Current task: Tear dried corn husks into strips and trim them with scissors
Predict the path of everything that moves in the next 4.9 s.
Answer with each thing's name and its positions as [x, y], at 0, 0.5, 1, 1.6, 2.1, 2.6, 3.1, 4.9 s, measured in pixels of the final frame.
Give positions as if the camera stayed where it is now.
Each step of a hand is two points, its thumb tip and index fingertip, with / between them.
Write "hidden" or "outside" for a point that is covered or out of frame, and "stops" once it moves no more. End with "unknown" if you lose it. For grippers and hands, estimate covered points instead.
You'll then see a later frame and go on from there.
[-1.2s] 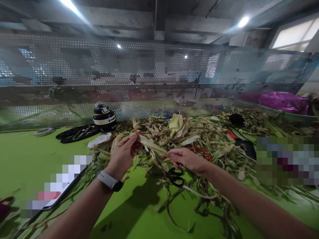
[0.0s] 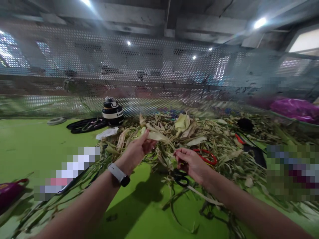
pale dried corn husk: [160, 138] [168, 143] [166, 140] [154, 129] [151, 127] [165, 138] [174, 157] [180, 160]
left hand: [150, 133]/[154, 137] [175, 155]/[177, 154] [173, 153]/[174, 151] [153, 138]/[155, 135] [151, 134]/[152, 131] [163, 148]/[163, 145] [175, 159]/[175, 163] [180, 166]/[184, 172]
right hand: [175, 152]/[176, 156] [174, 154]/[176, 159] [173, 155]/[172, 161] [175, 145]/[172, 144] [167, 138]/[170, 139] [171, 147]/[172, 148] [183, 145]/[185, 148] [184, 157]/[184, 161]

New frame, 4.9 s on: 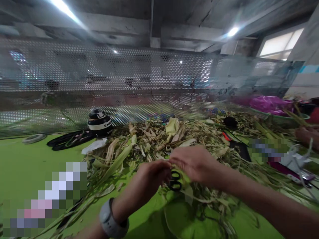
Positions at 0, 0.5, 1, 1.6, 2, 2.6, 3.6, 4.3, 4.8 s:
pale dried corn husk: [168, 166] [163, 161] [165, 159] [166, 159] [173, 163] [171, 171] [172, 170] [169, 176] [172, 171]
left hand: [170, 171]/[174, 177] [161, 157]/[160, 151] [160, 157]/[161, 149] [164, 160]/[164, 152] [171, 168]/[172, 163] [175, 174]/[174, 175] [175, 180]/[177, 176] [172, 174]/[171, 173] [176, 176]/[178, 184]
right hand: [172, 162]/[173, 166] [166, 170]/[166, 174] [170, 165]/[174, 169] [168, 168]/[169, 176] [173, 165]/[176, 171] [176, 160]/[174, 162] [172, 165]/[173, 170] [175, 165]/[175, 166] [174, 163]/[176, 166]

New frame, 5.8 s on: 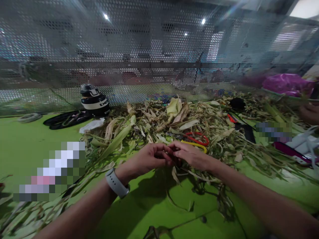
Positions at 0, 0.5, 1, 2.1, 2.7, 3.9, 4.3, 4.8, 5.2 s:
pale dried corn husk: [172, 163] [170, 151] [169, 145] [170, 153] [170, 149] [174, 164] [175, 162] [173, 164] [174, 161]
left hand: [173, 164]/[175, 156] [168, 154]/[172, 150] [170, 154]/[174, 148] [165, 158]/[167, 166] [164, 143]/[166, 149] [177, 163]/[176, 163] [177, 165]/[175, 164] [173, 154]/[169, 155] [171, 152]/[171, 149]
right hand: [175, 154]/[167, 154] [173, 152]/[165, 149] [169, 154]/[170, 154] [181, 140]/[184, 142] [176, 148]/[178, 149] [176, 152]/[168, 147] [182, 156]/[167, 149] [177, 160]/[175, 159] [177, 155]/[175, 154]

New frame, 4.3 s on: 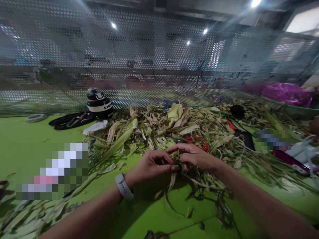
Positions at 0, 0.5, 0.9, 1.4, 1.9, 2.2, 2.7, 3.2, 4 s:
pale dried corn husk: [174, 166] [172, 167] [173, 165] [173, 167] [173, 166] [173, 167] [172, 165] [173, 165] [169, 154]
left hand: [176, 169]/[174, 168] [173, 158]/[169, 159] [171, 156]/[171, 153] [175, 162]/[173, 154] [172, 158]/[171, 159] [171, 161]/[173, 160] [169, 160]/[171, 160] [173, 166]/[174, 160] [167, 159]/[174, 156]
right hand: [181, 160]/[167, 153] [177, 164]/[174, 163] [176, 159]/[175, 158] [176, 161]/[174, 160] [177, 158]/[176, 159] [177, 160]/[176, 160] [177, 168]/[176, 168] [178, 159]/[175, 157] [175, 155]/[174, 156]

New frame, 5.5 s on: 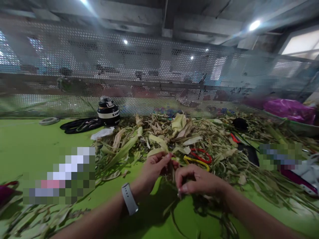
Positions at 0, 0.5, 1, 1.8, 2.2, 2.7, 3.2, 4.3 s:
pale dried corn husk: [165, 151] [157, 139] [164, 137] [178, 162] [173, 162] [177, 158] [174, 173] [171, 163]
left hand: [173, 154]/[174, 161] [164, 147]/[164, 159] [166, 150]/[167, 157] [163, 144]/[159, 134] [166, 152]/[168, 149] [157, 141]/[152, 129] [174, 164]/[179, 159] [171, 161]/[177, 162]

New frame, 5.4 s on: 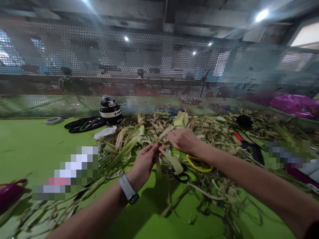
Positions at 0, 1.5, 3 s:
pale dried corn husk: [164, 153] [163, 162] [168, 151]
left hand: [161, 145]/[162, 145] [164, 151]/[166, 147] [158, 142]/[159, 138]
right hand: [167, 138]/[171, 141] [163, 176]/[165, 178] [180, 146]/[177, 150]

